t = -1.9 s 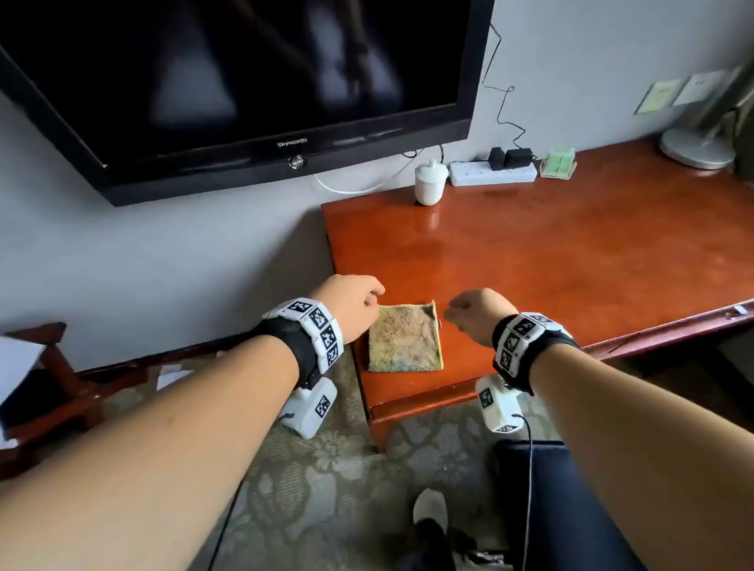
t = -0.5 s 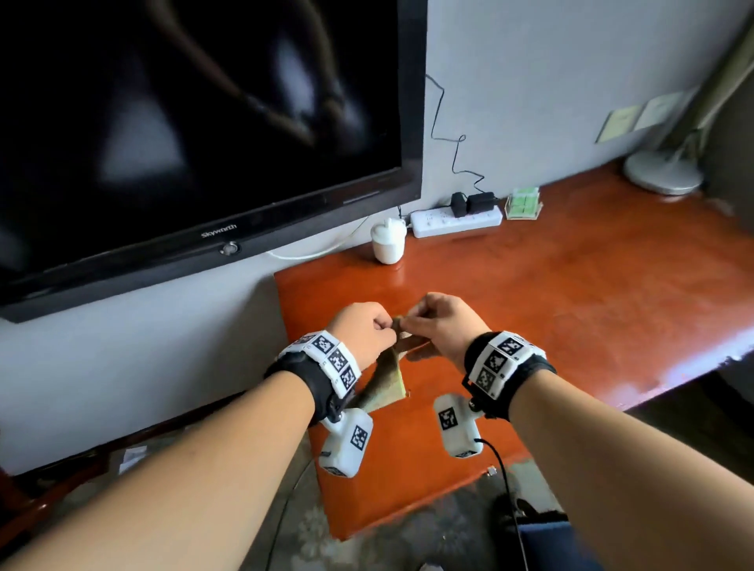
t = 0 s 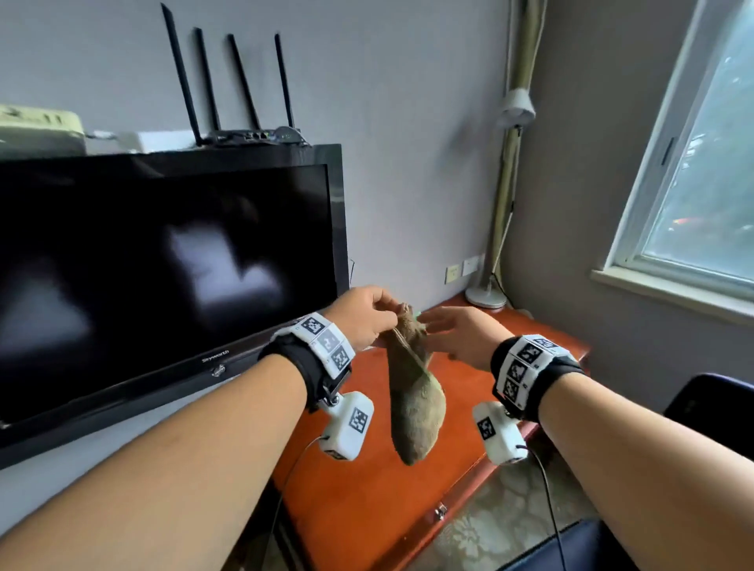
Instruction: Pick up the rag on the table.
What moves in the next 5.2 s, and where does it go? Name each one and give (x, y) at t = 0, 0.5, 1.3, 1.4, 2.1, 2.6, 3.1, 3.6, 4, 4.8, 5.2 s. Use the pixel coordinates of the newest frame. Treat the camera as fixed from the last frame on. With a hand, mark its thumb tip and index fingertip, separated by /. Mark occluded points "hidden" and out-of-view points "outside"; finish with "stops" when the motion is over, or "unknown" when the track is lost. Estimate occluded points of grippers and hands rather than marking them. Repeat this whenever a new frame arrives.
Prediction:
olive-brown rag: (413, 394) (520, 461) (728, 421) outside outside outside outside outside outside outside outside
left hand: (387, 325)/(397, 318) (559, 314)/(555, 312) (552, 282)/(559, 277) (580, 286)/(569, 278) outside outside outside outside outside/(745, 533) outside outside
right hand: (417, 339)/(416, 320) (554, 294)/(554, 332) outside outside outside outside outside outside outside outside outside

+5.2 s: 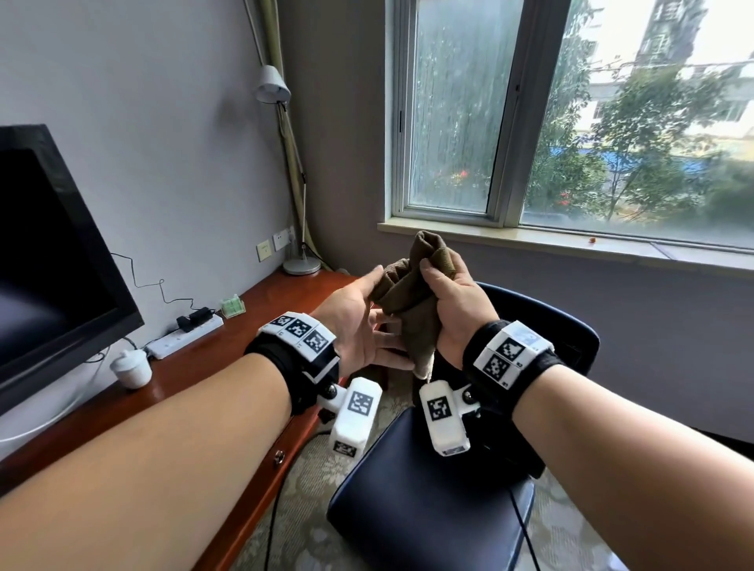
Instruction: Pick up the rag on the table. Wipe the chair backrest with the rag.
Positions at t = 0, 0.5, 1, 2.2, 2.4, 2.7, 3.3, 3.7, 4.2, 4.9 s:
olive-brown rag: (415, 300) (393, 308) (449, 319) (513, 327) (503, 320) (476, 319) (399, 316) (384, 324) (377, 339) (368, 425)
left hand: (384, 270)/(415, 298) (389, 288)/(370, 274) (391, 308)/(396, 320) (448, 311)/(448, 306) (426, 308)/(423, 301) (390, 315)/(379, 308) (332, 284)/(330, 307) (332, 333)/(319, 321) (314, 359)/(313, 347) (315, 448)/(305, 443)
right hand: (422, 266)/(421, 248) (388, 268)/(404, 249) (443, 296)/(458, 280) (510, 310)/(511, 316) (503, 304)/(504, 308) (469, 304)/(469, 305) (394, 299)/(389, 301) (379, 312)/(374, 307) (372, 324)/(367, 318) (352, 392)/(348, 412)

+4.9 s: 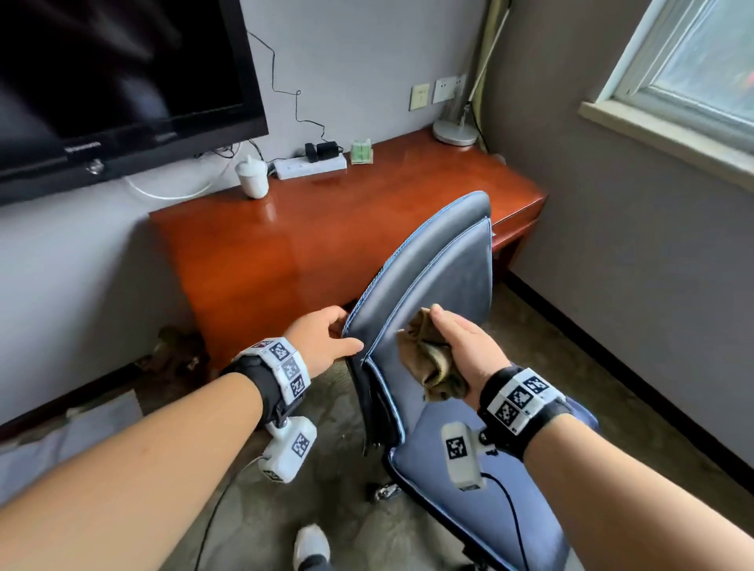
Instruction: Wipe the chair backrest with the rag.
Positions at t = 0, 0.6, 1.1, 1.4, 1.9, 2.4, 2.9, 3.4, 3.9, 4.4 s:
olive-brown rag: (429, 356) (400, 393) (383, 397) (377, 402) (369, 405) (370, 461) (369, 459) (370, 446) (406, 419) (376, 384)
left hand: (361, 342)/(353, 330) (359, 401)/(367, 338) (348, 332)/(366, 321) (364, 324)/(379, 324) (366, 327)/(380, 348) (357, 332)/(378, 345) (362, 336)/(381, 362) (358, 339)/(378, 348) (381, 436)/(391, 359) (375, 435)/(387, 386)
right hand: (428, 306)/(413, 326) (396, 360)/(396, 353) (375, 357)/(378, 358) (367, 367)/(377, 368) (359, 368)/(373, 372) (355, 424)/(373, 425) (355, 423)/(374, 425) (356, 413)/(371, 416) (394, 382)/(408, 379) (362, 353)/(376, 353)

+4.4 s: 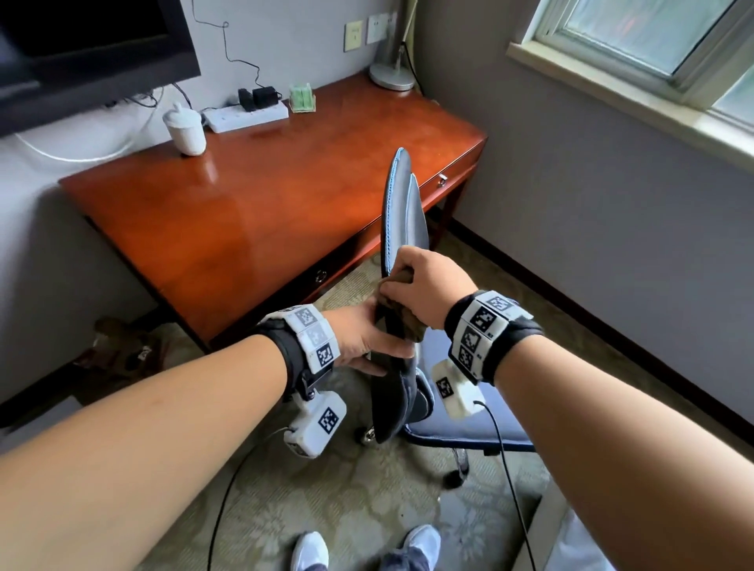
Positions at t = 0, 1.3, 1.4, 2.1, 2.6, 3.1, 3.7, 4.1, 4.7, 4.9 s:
olive-brown rag: (403, 310) (412, 308) (408, 297) (445, 321) (464, 316) (415, 315) (410, 281) (416, 299) (474, 263) (466, 266)
left hand: (409, 355)/(404, 315) (415, 344)/(410, 283) (412, 343)/(406, 283) (412, 328)/(401, 273) (409, 348)/(391, 305) (430, 346)/(420, 315) (422, 349)/(416, 314) (420, 351)/(416, 320) (436, 335)/(417, 302) (415, 304)/(404, 258)
right hand: (384, 285)/(399, 282) (388, 282)/(406, 280) (386, 268)/(403, 268) (418, 287)/(436, 291) (440, 283)/(455, 286) (391, 297)/(406, 287) (385, 260)/(406, 255) (389, 283)/(416, 275) (456, 232)/(466, 234) (448, 240)/(455, 236)

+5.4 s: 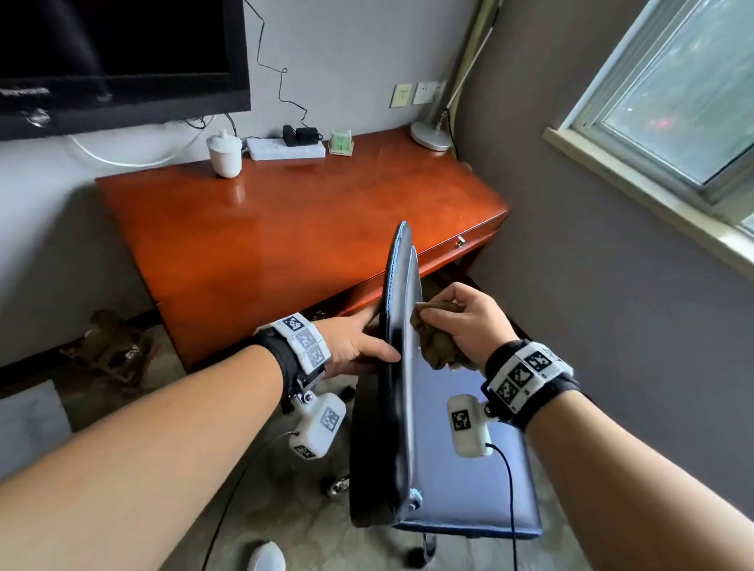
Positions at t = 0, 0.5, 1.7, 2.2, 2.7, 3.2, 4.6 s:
olive-brown rag: (437, 339) (399, 297) (399, 291) (403, 309) (398, 306) (397, 316) (453, 335)
left hand: (399, 365)/(399, 306) (392, 346)/(402, 295) (395, 325)/(404, 287) (370, 247)/(414, 289) (369, 249)/(412, 289) (367, 249)/(408, 291) (400, 337)/(409, 310)
right hand: (421, 310)/(432, 311) (387, 275)/(400, 273) (385, 269)/(401, 269) (389, 291)/(409, 296) (382, 283)/(403, 287) (378, 295)/(395, 297) (440, 303)/(451, 308)

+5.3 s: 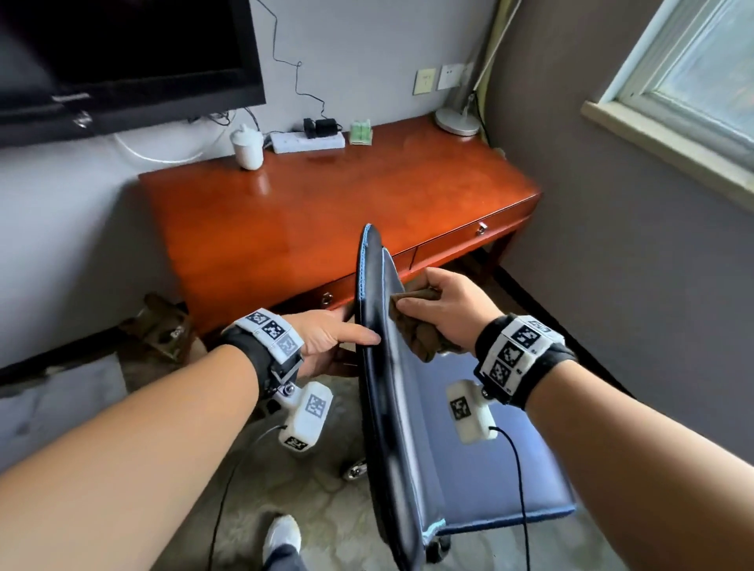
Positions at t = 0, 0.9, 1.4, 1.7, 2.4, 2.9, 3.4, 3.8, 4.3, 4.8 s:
olive-brown rag: (419, 327) (367, 310) (381, 346) (374, 334) (365, 329) (367, 317) (367, 324) (363, 319) (365, 322) (366, 313)
left hand: (381, 344)/(389, 319) (381, 359)/(379, 323) (366, 353)/(361, 307) (378, 381)/(382, 346) (363, 365)/(367, 320) (362, 359)/(361, 298) (360, 362)/(344, 290) (362, 361)/(334, 290) (364, 358)/(343, 296) (365, 354)/(340, 293)
right hand: (398, 301)/(410, 299) (347, 291)/(364, 288) (349, 332)/(363, 324) (345, 320)/(362, 313) (342, 313)/(358, 307) (340, 295)/(358, 294) (339, 305)/(357, 303) (331, 299)/(352, 295) (331, 307)/(350, 301) (330, 296)/(352, 292)

